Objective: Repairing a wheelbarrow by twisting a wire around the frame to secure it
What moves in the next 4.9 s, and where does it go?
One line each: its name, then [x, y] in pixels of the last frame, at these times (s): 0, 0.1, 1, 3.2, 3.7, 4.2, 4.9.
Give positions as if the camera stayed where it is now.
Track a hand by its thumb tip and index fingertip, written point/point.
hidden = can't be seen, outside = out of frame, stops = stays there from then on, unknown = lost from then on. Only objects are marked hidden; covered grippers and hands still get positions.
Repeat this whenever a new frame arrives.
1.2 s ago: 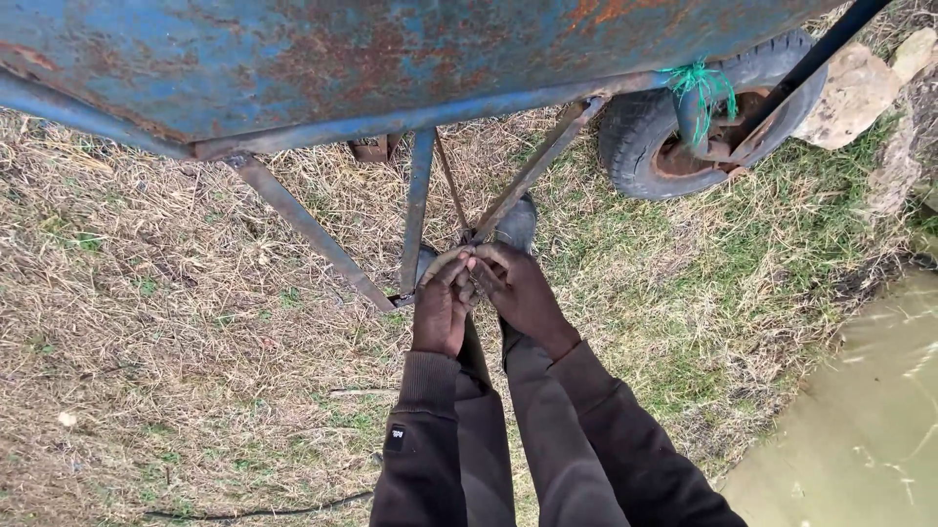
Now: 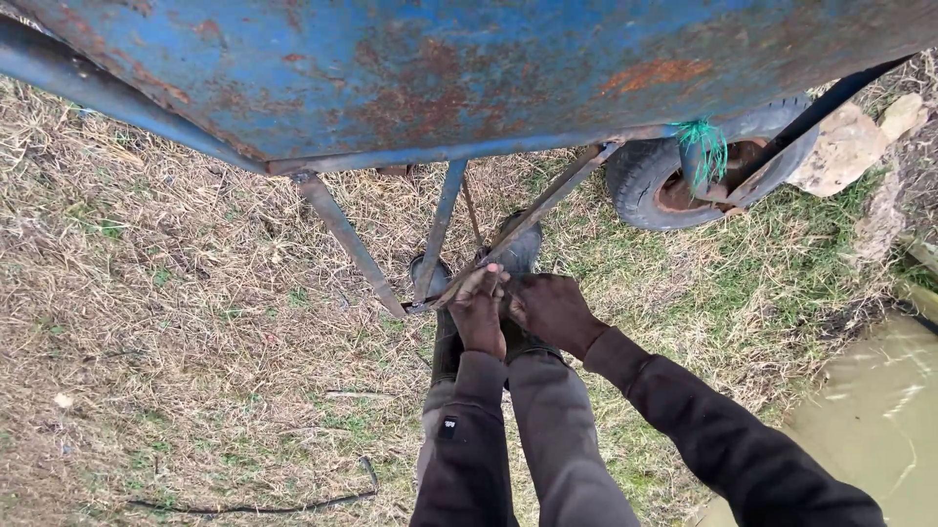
rusty blue wheelbarrow: [440, 95] [440, 95] [440, 95] hidden outside outside outside
right hand: [509, 300]/[525, 310] [507, 306]/[525, 317] outside unknown

